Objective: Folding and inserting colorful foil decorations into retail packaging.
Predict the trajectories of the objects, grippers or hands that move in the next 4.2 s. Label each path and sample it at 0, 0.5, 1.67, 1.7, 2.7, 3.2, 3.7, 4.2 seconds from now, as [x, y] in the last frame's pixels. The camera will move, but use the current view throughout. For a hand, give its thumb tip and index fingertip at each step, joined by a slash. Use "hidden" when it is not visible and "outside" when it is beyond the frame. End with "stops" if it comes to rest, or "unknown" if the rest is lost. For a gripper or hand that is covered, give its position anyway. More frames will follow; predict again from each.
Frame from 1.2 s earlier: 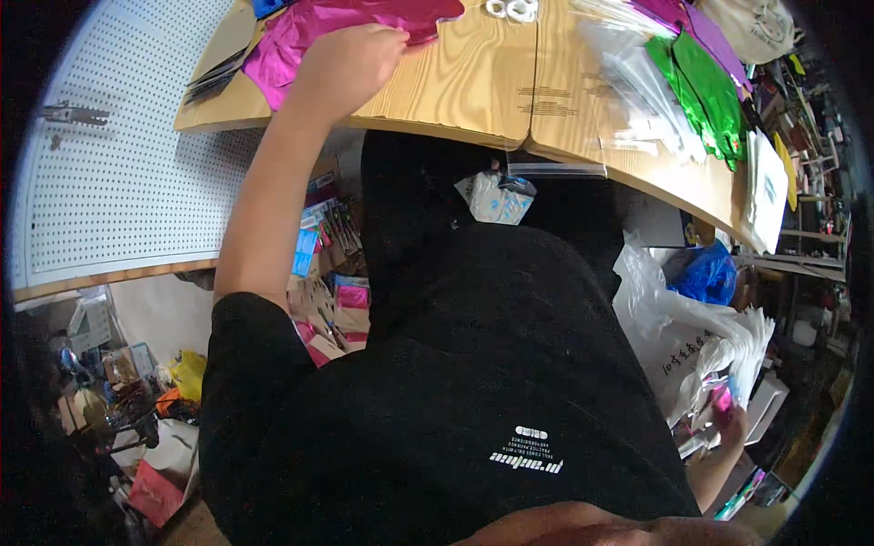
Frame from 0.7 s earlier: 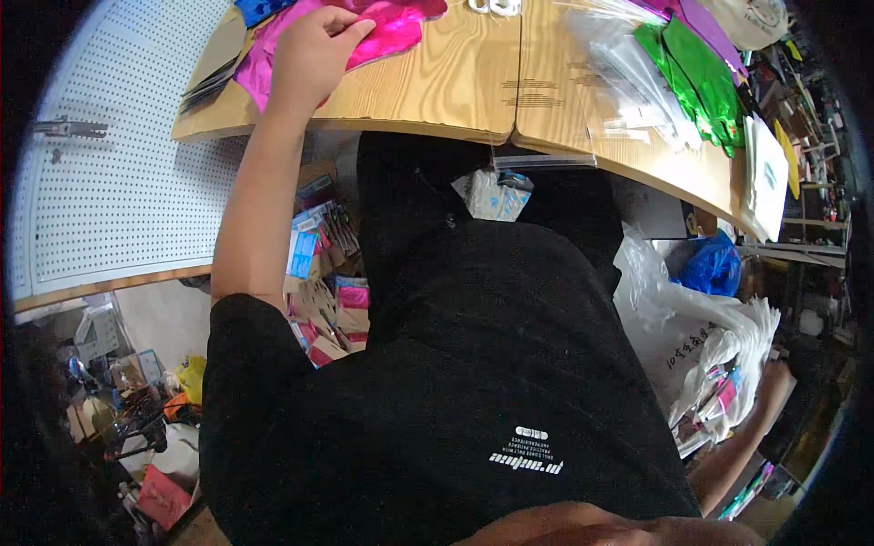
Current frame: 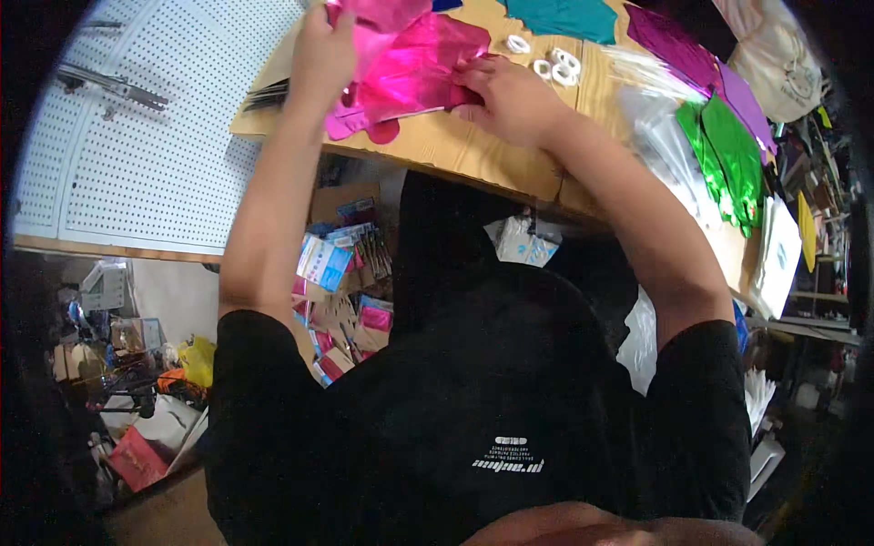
pink foil star balloon: [396, 61] [390, 41] [551, 147] [552, 148] [525, 139] stops
royal blue foil star balloon: [353, 25] [353, 25] [353, 25] [353, 25] [398, 9] [363, 16] outside [437, 35]
left hand: [355, 10]/[348, 13] outside [472, 66]/[474, 43] [446, 44]/[452, 23] [367, 10]/[357, 6] outside outside [453, 80]/[468, 63]
right hand: [462, 113]/[465, 77] [460, 117]/[466, 75] [625, 165]/[651, 115] [623, 165]/[649, 115] [417, 65]/[419, 37] [391, 36]/[415, 14] [393, 41]/[408, 7] outside

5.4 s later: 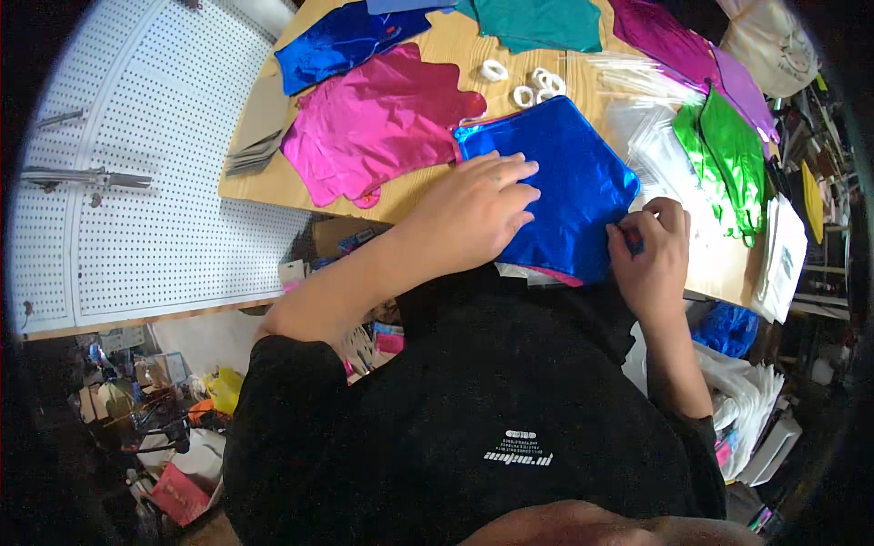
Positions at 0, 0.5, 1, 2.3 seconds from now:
royal blue foil star balloon: [557, 187] [541, 193] [542, 200] [542, 200]
pale blue foil balloon: [407, 5] [407, 5] outside outside
left hand: [524, 214]/[529, 192] [431, 4]/outside outside outside
right hand: [623, 230]/[634, 229] [620, 204]/[636, 197] [520, 61]/[523, 43] [456, 15]/[451, 3]

